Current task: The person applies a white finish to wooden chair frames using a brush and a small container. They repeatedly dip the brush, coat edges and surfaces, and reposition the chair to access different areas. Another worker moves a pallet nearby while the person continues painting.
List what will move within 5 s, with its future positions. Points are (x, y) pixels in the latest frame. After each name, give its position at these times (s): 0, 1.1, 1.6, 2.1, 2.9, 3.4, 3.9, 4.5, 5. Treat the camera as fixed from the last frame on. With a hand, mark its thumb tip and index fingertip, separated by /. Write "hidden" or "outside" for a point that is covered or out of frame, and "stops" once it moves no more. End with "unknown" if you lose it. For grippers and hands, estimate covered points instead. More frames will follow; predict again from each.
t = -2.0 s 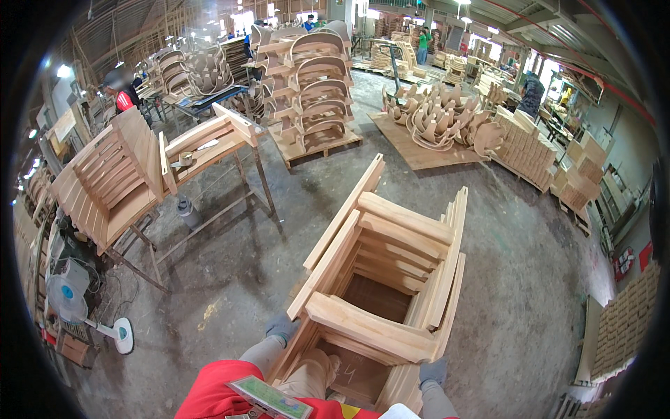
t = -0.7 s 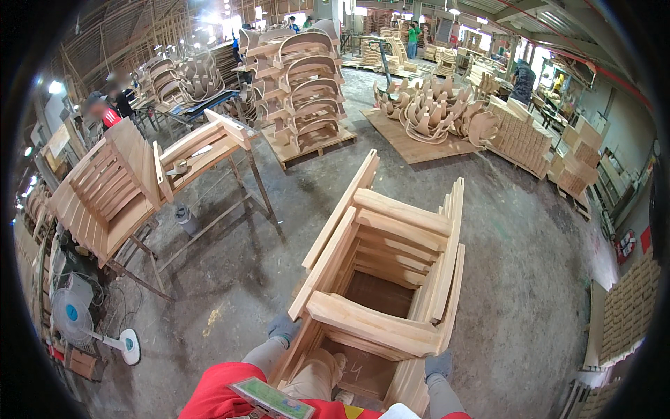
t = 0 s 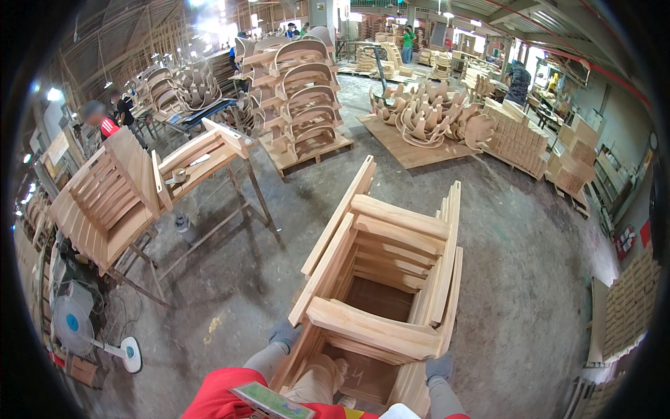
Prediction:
left hand: (301, 324)/(291, 321) (302, 329)/(289, 326) (304, 325)/(295, 325) (304, 327)/(292, 325) (304, 324)/(296, 322) (286, 365)/(283, 350) (148, 329)/(149, 331) (155, 325)/(161, 329) (161, 263)/(168, 266)
right hand: (431, 358)/(445, 353) (430, 361)/(444, 358) (434, 357)/(453, 351) (434, 356)/(455, 349) (434, 352)/(452, 345) (366, 351)/(388, 344) (294, 348)/(305, 348) (258, 296)/(273, 294) (233, 278)/(243, 279)

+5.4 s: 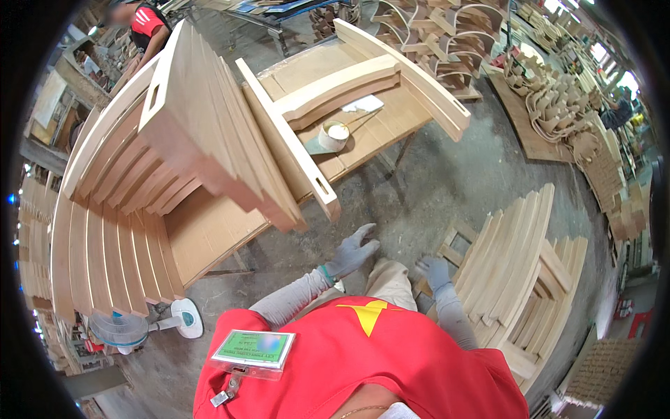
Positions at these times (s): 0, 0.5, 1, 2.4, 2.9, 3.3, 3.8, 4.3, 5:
small cup of white finish with a flat scraper: (333, 137) (333, 137) (326, 145) outside outside (81, 382) (77, 373) (113, 382) (126, 386)
thin wooden-handled brush: (362, 117) (362, 117) (380, 111) (388, 154) (263, 178) (296, 174) (315, 164) (90, 319) (108, 372)
left hand: (376, 243)/(371, 225) (338, 170)/(326, 175) (309, 154)/(314, 150) outside outside unknown
right hand: (420, 265)/(416, 260) (364, 125)/(358, 133) (384, 106)/(380, 109) (371, 143)/(346, 106) (217, 179)/(228, 87) (252, 150)/(257, 84) (293, 83)/(319, 21) (95, 309)/(87, 302) (107, 360)/(99, 355)

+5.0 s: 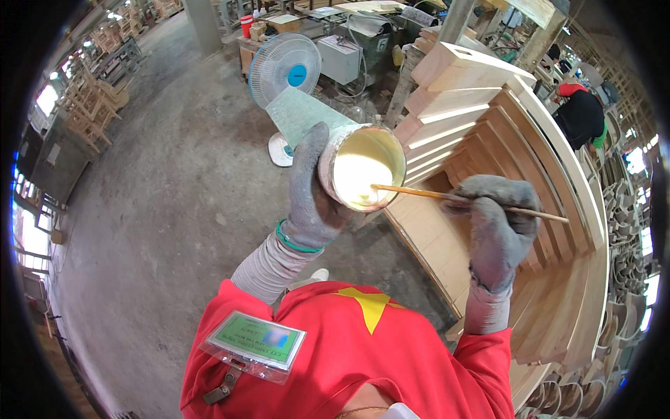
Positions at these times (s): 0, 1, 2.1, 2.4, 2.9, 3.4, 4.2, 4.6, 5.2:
small cup of white finish with a flat scraper: (362, 170) (375, 163) (340, 139) (337, 142) (336, 138) (336, 134) (337, 141) (370, 153) (493, 250)
thin wooden-handled brush: (470, 202) (472, 187) (512, 26) (511, 16) (501, 12) (490, 8) (487, 11) (539, 49) (535, 310)
left hand: (310, 139)/(366, 132) (326, 138)/(368, 128) (348, 140)/(347, 119) (342, 141)/(341, 119) (341, 136)/(345, 117) (344, 136)/(341, 113) (361, 158)/(344, 120) (359, 138)/(373, 122) (495, 195)/(519, 215)
right hand: (479, 207)/(487, 192) (477, 180)/(472, 176) (516, 4)/(509, 13) outside/(503, 14) outside/(488, 13) (485, 5)/(476, 11) (485, 1)/(475, 8) (558, 42)/(548, 37) (522, 311)/(537, 305)

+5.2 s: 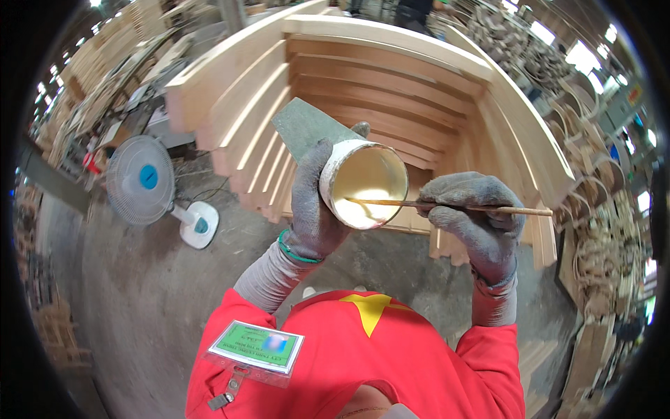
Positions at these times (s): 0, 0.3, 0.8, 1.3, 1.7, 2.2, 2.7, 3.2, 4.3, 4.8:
small cup of white finish with a flat scraper: (363, 185) (414, 176) (419, 163) (427, 165) (417, 167) (408, 166) (399, 165) stops
thin wooden-handled brush: (449, 206) (494, 233) (475, 249) (545, 172) (621, 152) (618, 144) (603, 126) (597, 128) (609, 148) (628, 208)
left hand: (315, 144)/(363, 132) (383, 147)/(414, 139) (374, 128)/(417, 122) (404, 131)/(437, 138) (400, 138)/(431, 147) (390, 138)/(419, 145) (382, 139)/(410, 144) (376, 136)/(408, 144) (381, 140)/(410, 148) (389, 140)/(418, 150)
right hand: (435, 218)/(445, 200) (495, 240)/(510, 230) (456, 253)/(476, 241) (575, 187)/(572, 177) (620, 134)/(613, 146) (616, 127)/(609, 135) (598, 112)/(593, 122) (589, 119)/(587, 130) (594, 162)/(591, 149) (619, 206)/(621, 191)

